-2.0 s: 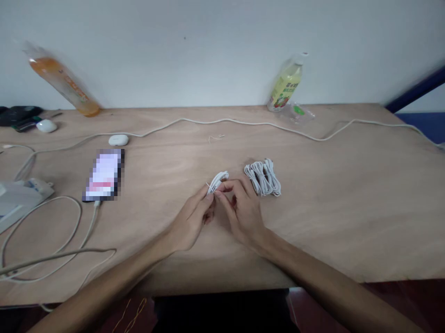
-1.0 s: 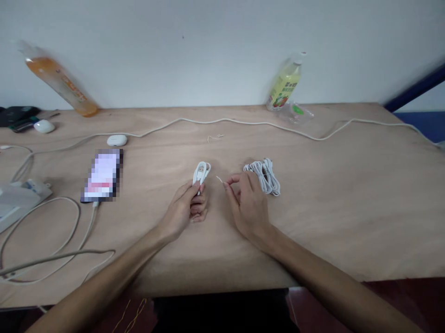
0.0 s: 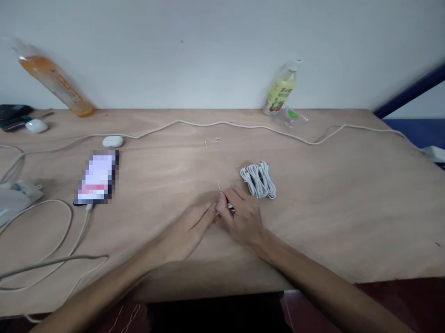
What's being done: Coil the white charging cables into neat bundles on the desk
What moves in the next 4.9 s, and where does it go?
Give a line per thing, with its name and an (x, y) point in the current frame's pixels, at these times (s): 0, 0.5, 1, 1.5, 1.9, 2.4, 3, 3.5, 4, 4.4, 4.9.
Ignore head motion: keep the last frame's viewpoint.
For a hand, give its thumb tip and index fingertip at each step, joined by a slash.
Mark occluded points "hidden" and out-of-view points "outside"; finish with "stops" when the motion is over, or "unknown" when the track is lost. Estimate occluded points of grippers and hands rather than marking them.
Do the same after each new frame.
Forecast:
left hand: (221, 206)/(219, 224) (221, 209)/(217, 218) (218, 207)/(215, 217) (221, 206)/(214, 215) (219, 207)/(219, 215) (218, 209)/(226, 219) (217, 208)/(219, 205) (213, 211)/(214, 214) (216, 214)/(215, 223) (220, 211)/(220, 207) (218, 212)/(215, 218)
right hand: (223, 194)/(219, 209) (226, 190)/(229, 210) (226, 191)/(231, 213) (223, 189)/(235, 211) (224, 189)/(234, 212) (220, 200)/(220, 212) (224, 189)/(232, 211) (221, 196)/(223, 215) (224, 197)/(222, 217) (226, 190)/(232, 216) (223, 191)/(230, 217)

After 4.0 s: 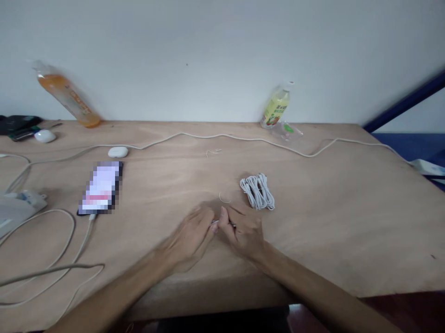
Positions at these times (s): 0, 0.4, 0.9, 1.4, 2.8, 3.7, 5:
coiled white charging cable: (217, 224) (224, 221) (222, 224) (204, 195) (215, 203) (209, 200) (214, 202)
thin white twist tie: (222, 199) (222, 200) (221, 199) (220, 198) (211, 211) stops
left hand: (217, 225)/(217, 234) (222, 223)/(221, 218) (220, 224)/(217, 229) (198, 201)/(198, 213) (209, 205)/(208, 227) (208, 195)/(201, 217) (211, 200)/(207, 221)
right hand: (226, 208)/(224, 229) (228, 201)/(234, 228) (225, 203)/(232, 228) (222, 197)/(222, 201) (215, 210)/(212, 212) (216, 210)/(209, 210) (215, 212)/(211, 215)

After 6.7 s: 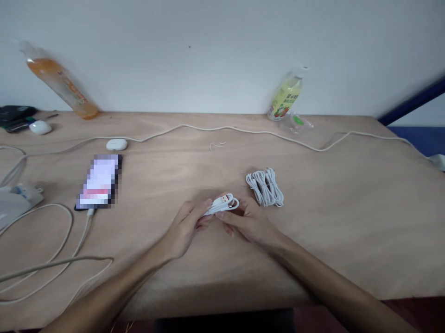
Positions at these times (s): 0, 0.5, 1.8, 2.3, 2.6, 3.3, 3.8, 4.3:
left hand: (216, 200)/(200, 223) (217, 204)/(218, 229) (218, 202)/(219, 219) (223, 210)/(223, 204) (222, 208)/(225, 204) (222, 205)/(224, 208) (223, 206)/(222, 195) (223, 202)/(221, 182)
right hand: (213, 214)/(218, 212) (219, 213)/(218, 212) (219, 202)/(228, 221) (221, 198)/(223, 215) (222, 201)/(222, 213) (223, 201)/(227, 215) (225, 208)/(231, 219) (225, 213)/(230, 227)

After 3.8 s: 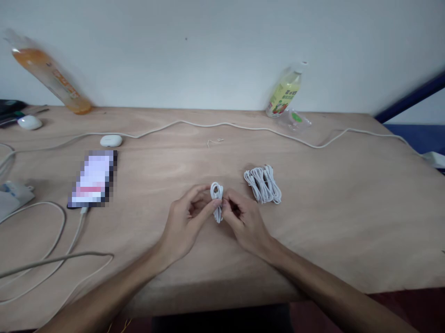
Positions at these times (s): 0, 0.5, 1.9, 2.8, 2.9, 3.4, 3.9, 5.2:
coiled white charging cable: (217, 202) (215, 210) (213, 201) (213, 198) (213, 199) (210, 194) (217, 194) (213, 197)
left hand: (220, 203)/(220, 192) (221, 198)/(219, 179) (217, 199)/(215, 177) (215, 195)/(215, 173) (215, 195)/(215, 173) (212, 194)/(210, 170) (208, 203)/(226, 185) (214, 199)/(215, 177)
right hand: (223, 205)/(229, 216) (222, 210)/(228, 224) (218, 203)/(216, 210) (218, 200)/(220, 204) (217, 199)/(221, 201) (221, 193)/(223, 199) (217, 195)/(217, 207) (219, 196)/(219, 202)

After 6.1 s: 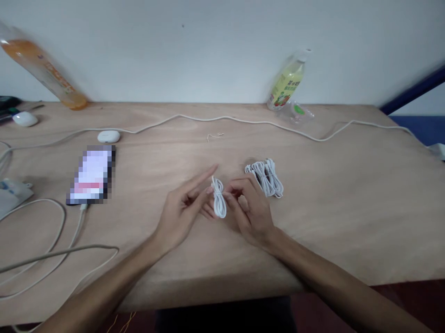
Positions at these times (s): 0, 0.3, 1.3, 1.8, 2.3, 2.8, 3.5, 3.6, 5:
left hand: (215, 191)/(216, 166) (214, 197)/(220, 186) (218, 190)/(229, 191) (222, 193)/(230, 186) (224, 196)/(230, 190) (224, 195)/(230, 194) (225, 197)/(230, 178) (223, 194)/(229, 180) (220, 196)/(218, 186)
right hand: (227, 192)/(223, 197) (226, 189)/(225, 195) (223, 191)/(221, 197) (219, 189)/(221, 197) (216, 191)/(222, 199) (215, 193)/(224, 201) (225, 183)/(220, 184) (225, 184)/(226, 184) (217, 188)/(220, 194)

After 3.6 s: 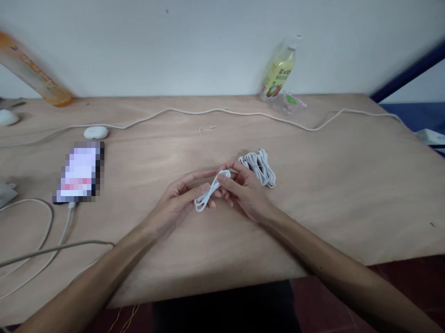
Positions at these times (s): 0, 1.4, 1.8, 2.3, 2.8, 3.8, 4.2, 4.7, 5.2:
coiled white charging cable: (213, 190) (206, 184) (209, 186) (208, 187) (208, 187) (202, 188) (208, 188) (232, 181) (264, 167)
left hand: (214, 185)/(221, 171) (212, 188)/(210, 178) (212, 189)/(213, 182) (212, 190)/(213, 182) (213, 191)/(211, 185) (208, 185)/(199, 188) (208, 182)/(210, 183) (204, 174)/(210, 165) (205, 175)/(211, 170)
right hand: (216, 174)/(218, 175) (208, 179)/(212, 186) (210, 180)/(215, 187) (211, 180)/(218, 188) (210, 179)/(218, 188) (200, 196)/(199, 208) (201, 195)/(204, 204) (223, 175)/(233, 186) (259, 157)/(270, 167)

